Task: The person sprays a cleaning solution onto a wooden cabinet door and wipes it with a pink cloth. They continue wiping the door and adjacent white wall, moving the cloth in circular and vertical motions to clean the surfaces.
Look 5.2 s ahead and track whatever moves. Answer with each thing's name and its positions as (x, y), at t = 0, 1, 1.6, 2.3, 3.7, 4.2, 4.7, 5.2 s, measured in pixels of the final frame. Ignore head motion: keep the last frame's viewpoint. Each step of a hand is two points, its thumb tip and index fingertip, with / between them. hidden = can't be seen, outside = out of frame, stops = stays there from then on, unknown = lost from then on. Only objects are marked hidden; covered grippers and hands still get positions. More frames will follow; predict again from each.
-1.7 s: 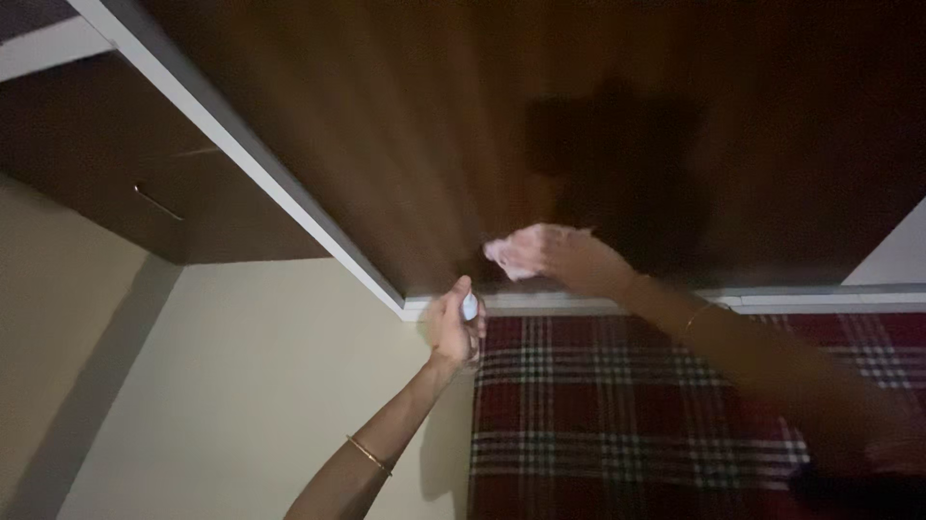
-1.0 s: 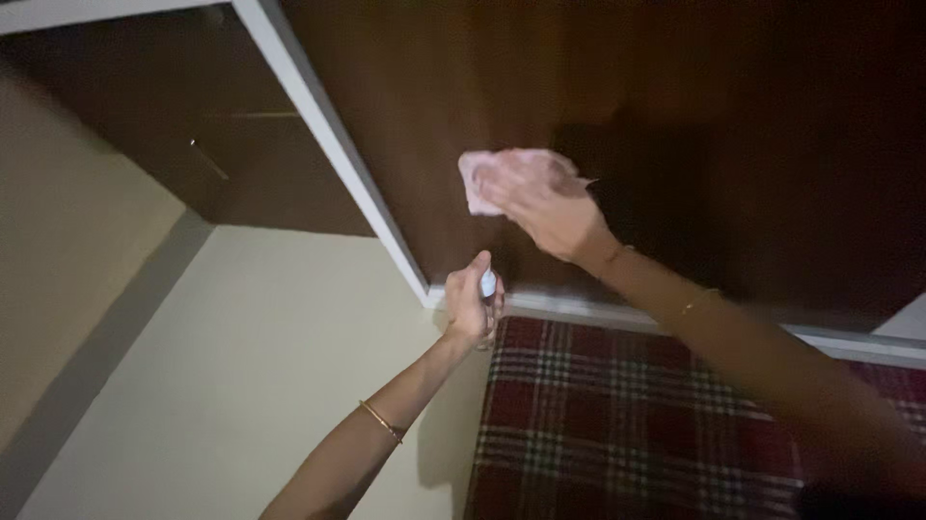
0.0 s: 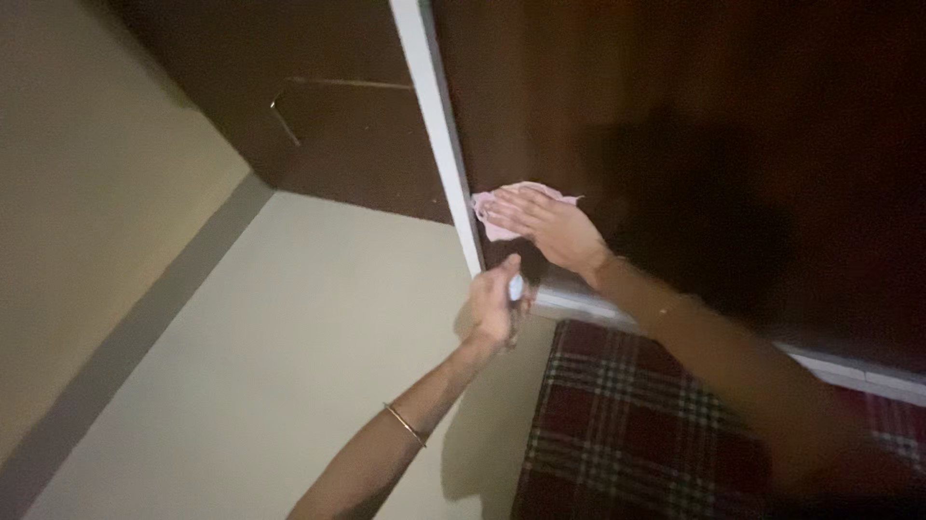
pink cloth: (515, 208) (788, 218) (709, 218) outside outside outside outside outside
small clear spray bottle with white nozzle: (515, 306) (795, 314) (885, 268) outside outside outside outside outside
left hand: (512, 259)/(522, 297) (815, 245)/(820, 294) (906, 193)/(899, 252) outside outside outside outside outside
right hand: (527, 235)/(485, 210) (750, 264)/(766, 209) (768, 230)/(736, 214) outside/(895, 243) outside outside outside outside

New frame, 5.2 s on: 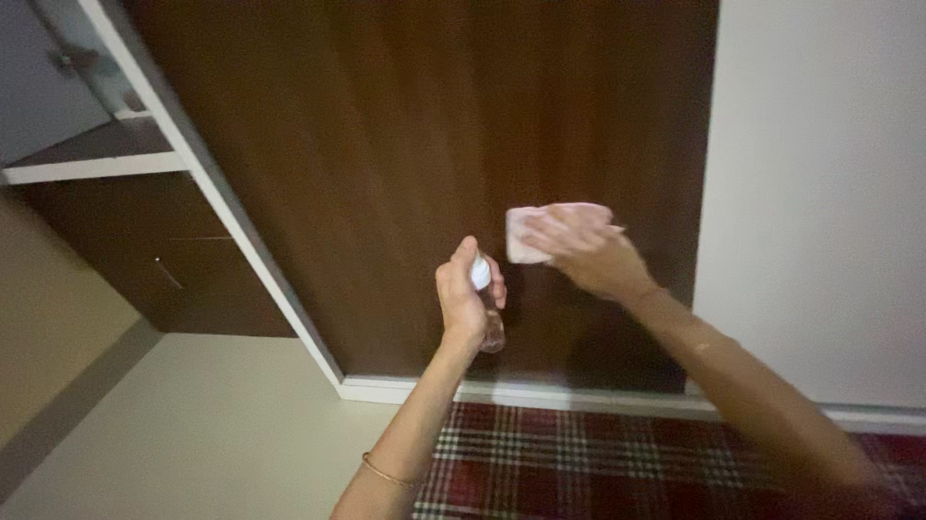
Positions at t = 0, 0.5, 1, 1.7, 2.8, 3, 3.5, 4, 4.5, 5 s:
pink cloth: (556, 231) (497, 143) (533, 289) (448, 239) (521, 341) (559, 356) (571, 359) (528, 301) (514, 377) (471, 294)
small clear spray bottle with white nozzle: (488, 303) (459, 329) (458, 328) (453, 343) (453, 384) (472, 388) (523, 390) (473, 377) (459, 398) (454, 395)
left hand: (467, 239)/(492, 276) (439, 275)/(461, 307) (445, 280)/(464, 308) (432, 292)/(456, 319) (443, 339)/(457, 367) (469, 344)/(478, 375) (524, 353)/(529, 385) (461, 338)/(476, 362) (445, 355)/(462, 380) (437, 352)/(449, 376)
right hand: (550, 257)/(521, 225) (474, 189)/(464, 137) (548, 313)/(507, 293) (451, 271)/(432, 244) (541, 350)/(495, 340) (582, 368)/(539, 356) (594, 377)/(554, 362) (531, 322)/(507, 305) (525, 392)/(495, 380) (479, 324)/(458, 302)

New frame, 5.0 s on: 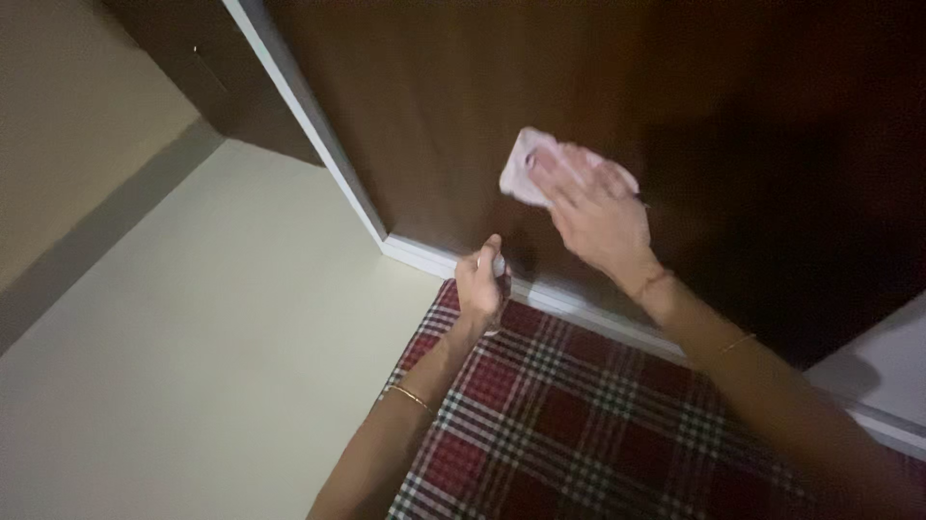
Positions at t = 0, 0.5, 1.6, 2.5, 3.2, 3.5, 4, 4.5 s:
pink cloth: (557, 170) (532, 269) (571, 285) (543, 187) (720, 317) (726, 329) (757, 239) (669, 320)
small clear spray bottle with white nozzle: (499, 289) (485, 301) (485, 304) (523, 309) (673, 335) (689, 334) (591, 324) (612, 330)
left hand: (493, 234)/(500, 266) (477, 250)/(490, 278) (475, 253)/(486, 286) (522, 252)/(528, 282) (695, 284)/(690, 324) (713, 277)/(710, 316) (603, 259)/(602, 302) (632, 267)/(628, 311)
right hand: (556, 214)/(536, 177) (559, 297)/(532, 270) (583, 311)/(555, 285) (567, 208)/(524, 180) (706, 344)/(689, 305) (711, 358)/(691, 316) (754, 284)/(747, 241) (672, 339)/(651, 313)

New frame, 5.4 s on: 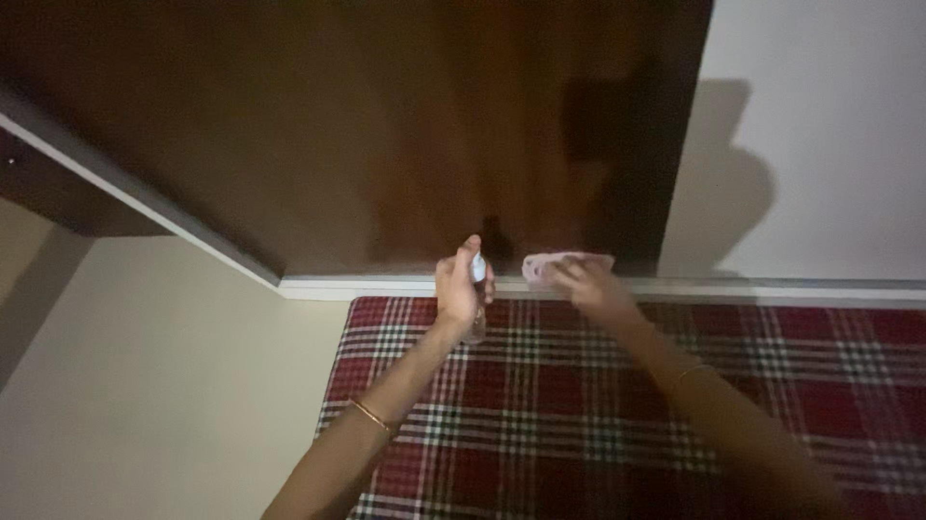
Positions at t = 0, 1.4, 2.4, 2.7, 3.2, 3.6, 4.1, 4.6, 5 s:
pink cloth: (561, 269) (627, 173) (498, 260) (495, 260) (586, 227) (458, 202) (620, 170) (389, 196) (400, 257)
small clear spray bottle with white nozzle: (477, 295) (539, 296) (461, 317) (462, 318) (455, 307) (460, 305) (397, 287) (365, 283) (360, 301)
left hand: (471, 237)/(484, 270) (547, 236)/(549, 273) (457, 272)/(470, 298) (458, 270)/(471, 293) (455, 256)/(465, 287) (458, 250)/(466, 278) (386, 233)/(402, 262) (347, 233)/(368, 266) (342, 254)/(362, 283)
right hand: (569, 292)/(547, 270) (645, 208)/(612, 182) (509, 279)/(491, 263) (524, 270)/(493, 260) (607, 250)/(566, 230) (489, 224)/(444, 200) (630, 197)/(594, 164) (425, 218)/(368, 205) (424, 260)/(383, 253)

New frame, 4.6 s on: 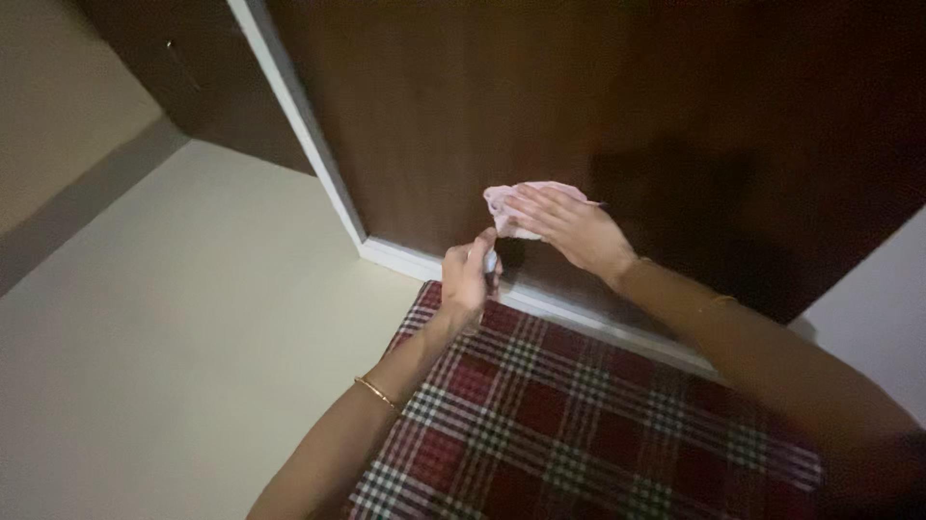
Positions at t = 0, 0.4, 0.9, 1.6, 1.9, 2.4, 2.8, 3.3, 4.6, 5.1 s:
pink cloth: (530, 207) (493, 258) (555, 194) outside outside outside hidden outside hidden outside
small clear spray bottle with white nozzle: (488, 283) (471, 297) (511, 255) (579, 185) (615, 175) (580, 183) (610, 171) (629, 168) outside outside
left hand: (488, 231)/(495, 267) (470, 247)/(478, 281) (510, 191)/(520, 230) (574, 68)/(597, 144) (610, 36)/(636, 130) (569, 57)/(600, 136) (602, 31)/(626, 122) (629, 11)/(650, 116) outside outside
right hand: (554, 238)/(508, 208) (513, 269)/(480, 250) (581, 224)/(540, 190) (757, 52)/outside outside (715, 36)/outside outside (896, 82)/(849, 5) unknown

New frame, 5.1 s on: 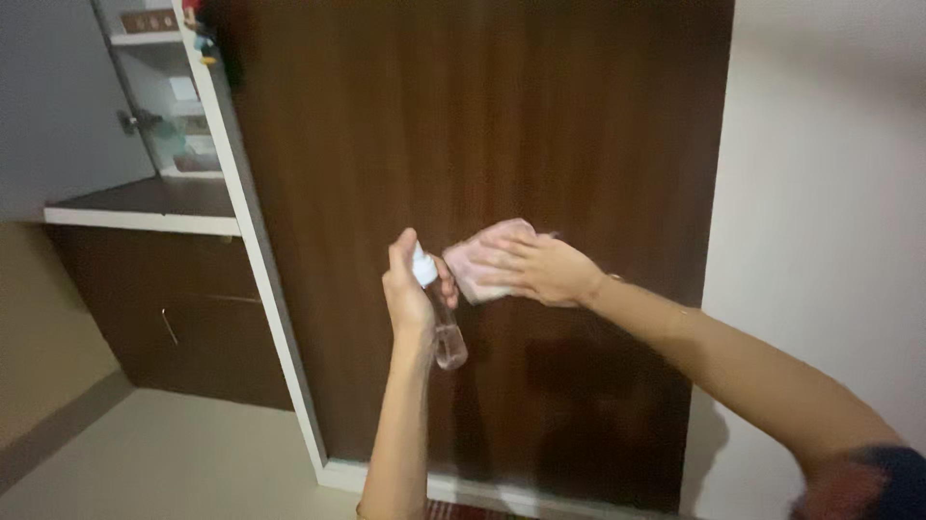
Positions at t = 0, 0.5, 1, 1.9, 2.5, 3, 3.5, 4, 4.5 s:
pink cloth: (492, 260) (638, 36) (441, 46) (404, 73) (455, 304) (358, 135) (408, 325) (478, 250) (428, 324)
small clear spray bottle with white nozzle: (438, 306) (450, 318) (435, 311) (397, 324) (369, 331) (361, 330) (355, 344) (375, 330) (387, 339)
left hand: (403, 232)/(441, 275) (418, 243)/(449, 282) (400, 247)/(437, 282) (363, 261)/(398, 293) (327, 264)/(369, 297) (320, 266)/(361, 299) (318, 275)/(359, 308) (338, 257)/(376, 294) (359, 268)/(394, 308)
right hand: (502, 294)/(466, 272) (611, 85)/(605, 29) (431, 102)/(412, 49) (398, 128)/(372, 88) (471, 317)/(432, 317) (359, 183)/(330, 145) (427, 346)/(395, 343) (488, 287)/(457, 262) (452, 345)/(415, 326)

